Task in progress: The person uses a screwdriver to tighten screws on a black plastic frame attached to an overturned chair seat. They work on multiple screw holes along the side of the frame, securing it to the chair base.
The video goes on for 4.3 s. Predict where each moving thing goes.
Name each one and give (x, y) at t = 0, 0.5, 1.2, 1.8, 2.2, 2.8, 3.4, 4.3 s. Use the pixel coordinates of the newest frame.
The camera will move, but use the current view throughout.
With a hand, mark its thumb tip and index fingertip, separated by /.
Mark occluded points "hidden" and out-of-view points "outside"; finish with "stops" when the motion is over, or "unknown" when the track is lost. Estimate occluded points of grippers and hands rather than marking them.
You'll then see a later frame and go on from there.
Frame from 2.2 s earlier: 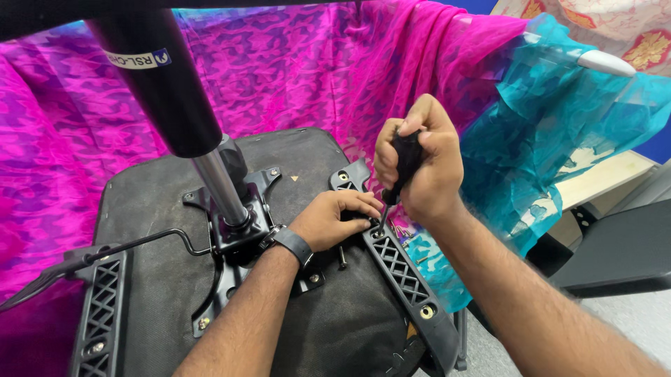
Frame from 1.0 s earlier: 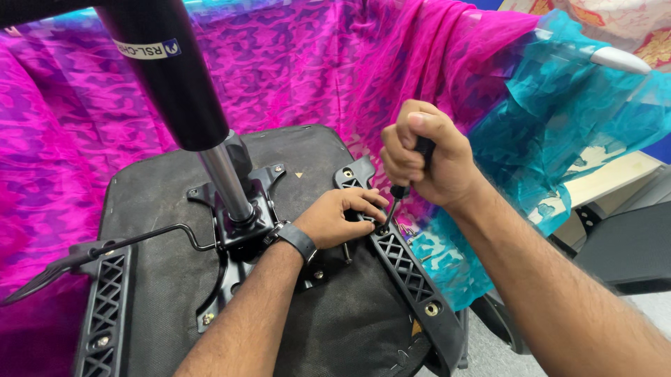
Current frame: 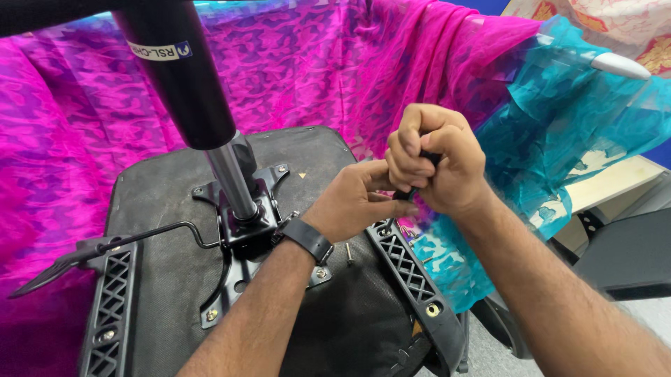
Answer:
black-handled screwdriver: (405, 191) (419, 187) (399, 188) (403, 181) (414, 179) (407, 181) (413, 170) (402, 182)
left hand: (409, 210)/(410, 186) (415, 213)/(412, 197) (418, 214)/(379, 201) (408, 207)/(415, 182) (412, 212)/(417, 197) (427, 208)/(399, 187) (411, 204)/(421, 185) (421, 196)/(397, 176)
right hand: (425, 139)/(419, 148) (415, 153)/(413, 150) (403, 180)/(397, 150) (415, 169)/(397, 137) (388, 181)/(428, 156) (402, 187)/(399, 142) (403, 167)/(424, 142) (403, 159)/(396, 145)

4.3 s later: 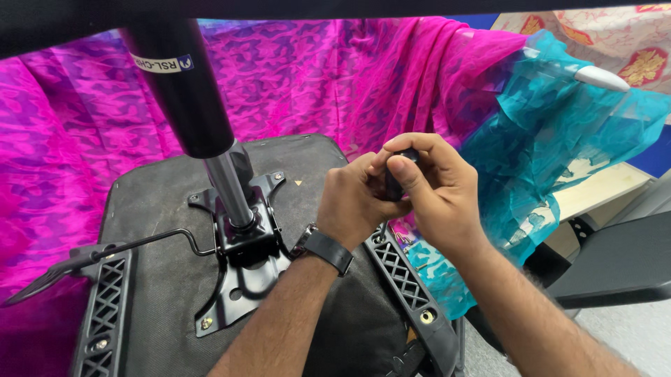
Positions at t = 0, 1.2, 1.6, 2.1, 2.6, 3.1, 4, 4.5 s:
black-handled screwdriver: (394, 184) (403, 177) (405, 176) (401, 187) (408, 182) (399, 188) (398, 178) (405, 167)
left hand: (412, 199)/(390, 179) (405, 208)/(401, 177) (415, 200)/(396, 181) (421, 202)/(386, 191) (404, 215)/(409, 187) (417, 213)/(385, 199) (405, 203)/(395, 176) (403, 201)/(405, 185)
right hand: (395, 163)/(389, 148) (401, 176)/(410, 148) (395, 174)/(406, 143) (400, 177)/(399, 152) (391, 183)/(409, 147) (404, 187)/(411, 158) (403, 172)/(403, 140) (390, 162)/(420, 142)

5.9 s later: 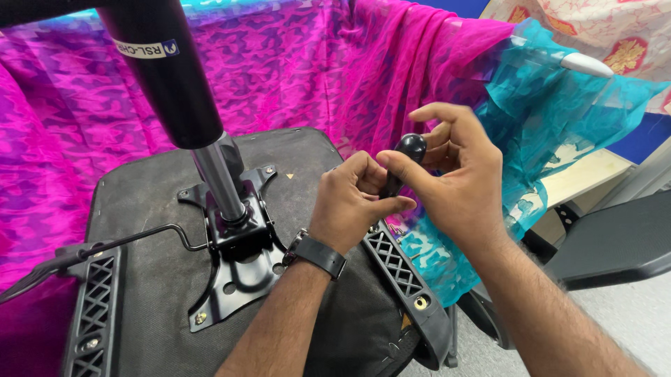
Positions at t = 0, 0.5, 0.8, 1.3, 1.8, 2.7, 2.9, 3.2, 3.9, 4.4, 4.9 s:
black-handled screwdriver: (398, 172) (389, 171) (385, 162) (383, 169) (384, 162) (384, 168) (389, 160) (387, 168) (388, 164) (385, 162) (374, 165)
left hand: (412, 202)/(382, 186) (402, 204)/(388, 185) (405, 201)/(382, 186) (393, 194)/(389, 164) (401, 178)/(376, 174) (376, 186)/(383, 150) (384, 195)/(387, 177) (395, 192)/(384, 169) (391, 198)/(392, 185) (401, 194)/(379, 181) (382, 190)/(381, 164)
right hand: (388, 158)/(416, 120) (392, 156)/(395, 128) (362, 167)/(387, 134) (375, 160)/(375, 124) (381, 152)/(391, 121) (375, 140)/(381, 115) (363, 156)/(391, 127) (378, 152)/(382, 121) (370, 160)/(373, 127) (359, 163)/(365, 125) (366, 155)/(372, 125)

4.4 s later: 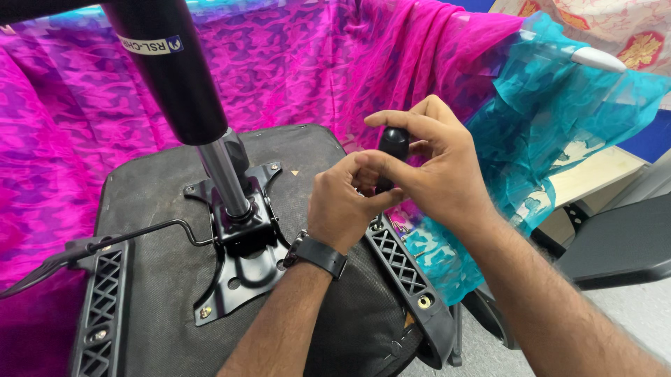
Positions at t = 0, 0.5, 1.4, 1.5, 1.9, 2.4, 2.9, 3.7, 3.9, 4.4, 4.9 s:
black-handled screwdriver: (390, 157) (379, 160) (384, 164) (384, 166) (390, 168) (385, 168) (373, 179) (383, 182) (381, 181) (387, 177) (388, 169)
left hand: (406, 190)/(384, 176) (387, 185)/(386, 159) (391, 189)/(389, 162) (397, 192)/(388, 162) (407, 194)/(384, 168) (396, 200)/(393, 172) (407, 186)/(383, 155) (403, 202)/(383, 173) (405, 195)/(383, 171) (377, 232)/(375, 216) (379, 230)/(378, 219)
right hand: (364, 157)/(370, 119) (370, 150)/(377, 119) (369, 154)/(372, 122) (378, 158)/(372, 126) (383, 160)/(402, 132) (373, 161)/(387, 139) (375, 168)/(351, 147) (394, 169)/(383, 143) (391, 168)/(374, 145) (405, 114)/(391, 142) (405, 99)/(394, 122)

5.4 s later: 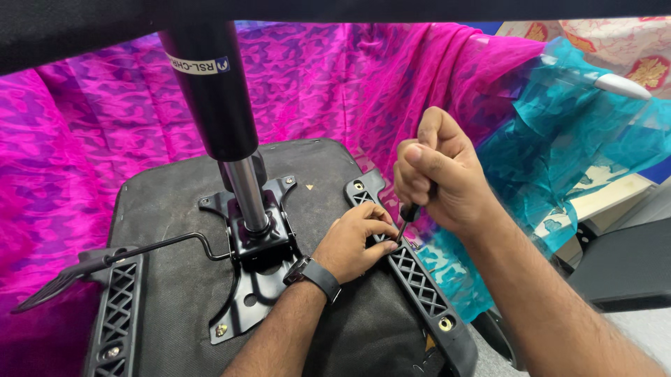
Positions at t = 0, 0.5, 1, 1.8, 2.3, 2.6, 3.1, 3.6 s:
black-handled screwdriver: (410, 205) (410, 202) (407, 197) (409, 193) (416, 191) (423, 188) (418, 189) (398, 200)
right hand: (411, 143)/(428, 147) (415, 127)/(421, 142) (376, 155)/(401, 156) (378, 180)/(425, 167) (424, 166)/(434, 156) (413, 156)/(452, 153) (408, 162)/(443, 158) (400, 186)/(385, 165)

